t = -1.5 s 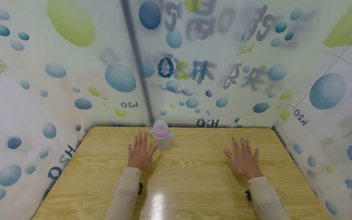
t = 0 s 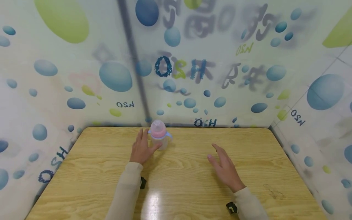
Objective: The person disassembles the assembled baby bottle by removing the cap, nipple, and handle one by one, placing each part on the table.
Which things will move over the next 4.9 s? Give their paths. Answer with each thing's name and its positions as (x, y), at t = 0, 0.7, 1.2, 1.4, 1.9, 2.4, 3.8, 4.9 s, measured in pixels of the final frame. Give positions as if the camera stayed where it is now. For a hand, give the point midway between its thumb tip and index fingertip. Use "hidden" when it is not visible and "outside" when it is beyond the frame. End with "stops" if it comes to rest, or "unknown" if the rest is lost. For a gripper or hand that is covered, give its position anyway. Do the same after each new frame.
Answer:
clear baby bottle body: (160, 142) (160, 143) (161, 145) (162, 145) (165, 149) (170, 155) (179, 162) (181, 163)
clear dome bottle cap: (158, 126) (158, 128) (159, 128) (160, 130) (164, 133) (171, 136) (186, 145) (192, 148)
pink collar with nipple: (158, 131) (159, 132) (159, 134) (160, 135) (164, 139) (171, 143) (184, 151) (190, 153)
blue bottle handle ring: (159, 137) (159, 138) (160, 139) (160, 141) (165, 144) (171, 148) (181, 156) (186, 157)
left hand: (152, 136) (155, 138) (156, 139) (158, 140) (163, 144) (170, 148) (181, 157) (184, 160)
right hand: (208, 149) (197, 151) (190, 150) (186, 150) (181, 149) (181, 146) (183, 147) (189, 149)

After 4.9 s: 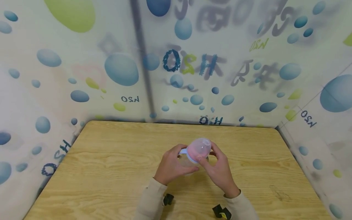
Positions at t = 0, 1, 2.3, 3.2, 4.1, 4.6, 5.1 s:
clear dome bottle cap: (201, 147) (205, 146) (217, 148) (214, 155) (213, 161) (214, 163) (215, 164)
right hand: (197, 148) (201, 146) (214, 148) (212, 155) (210, 160) (210, 162) (212, 164)

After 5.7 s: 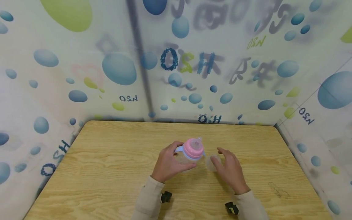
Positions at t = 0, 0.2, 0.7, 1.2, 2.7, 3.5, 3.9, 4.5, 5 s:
pink collar with nipple: (194, 147) (195, 148) (195, 148) (196, 148) (198, 153) stops
right hand: (212, 152) (209, 147) (196, 148) (193, 148) (194, 153) (195, 150) (191, 149) stops

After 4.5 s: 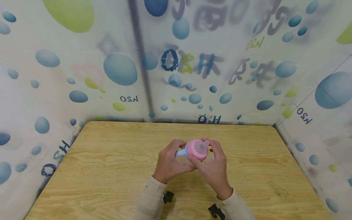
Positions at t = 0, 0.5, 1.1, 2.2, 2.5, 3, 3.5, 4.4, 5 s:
pink collar with nipple: (198, 150) (199, 150) (200, 151) (200, 151) (199, 151) (199, 150) (200, 150) (211, 145) (223, 145)
right hand: (191, 148) (192, 149) (193, 150) (193, 149) (195, 146) (193, 149) (194, 148) (206, 143) (217, 142)

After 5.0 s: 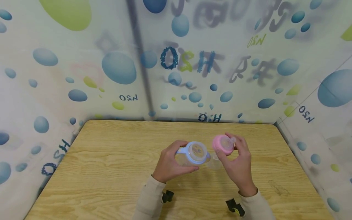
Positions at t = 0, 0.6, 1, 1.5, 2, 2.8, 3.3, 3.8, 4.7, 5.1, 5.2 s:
pink collar with nipple: (223, 145) (227, 147) (231, 149) (232, 153) (233, 156) (232, 159) (232, 160) (233, 161) (231, 162) (238, 163) (238, 163)
right hand: (218, 142) (221, 145) (224, 147) (226, 150) (227, 154) (226, 159) (226, 159) (225, 160) (225, 161) (228, 153) (227, 151)

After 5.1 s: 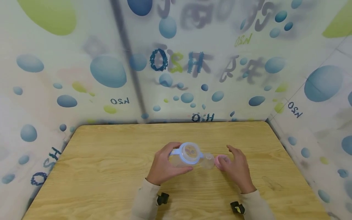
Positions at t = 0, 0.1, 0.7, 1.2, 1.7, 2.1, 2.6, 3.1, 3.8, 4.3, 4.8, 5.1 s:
blue bottle handle ring: (189, 153) (189, 153) (190, 154) (191, 154) (191, 155) (191, 155) (193, 153) (196, 153) (212, 142) (217, 138) (220, 138) (223, 140)
right hand: (221, 151) (220, 149) (200, 152) (195, 156) (193, 157) (192, 157) (193, 156) (197, 155) (212, 145) (217, 141) (220, 141) (222, 142)

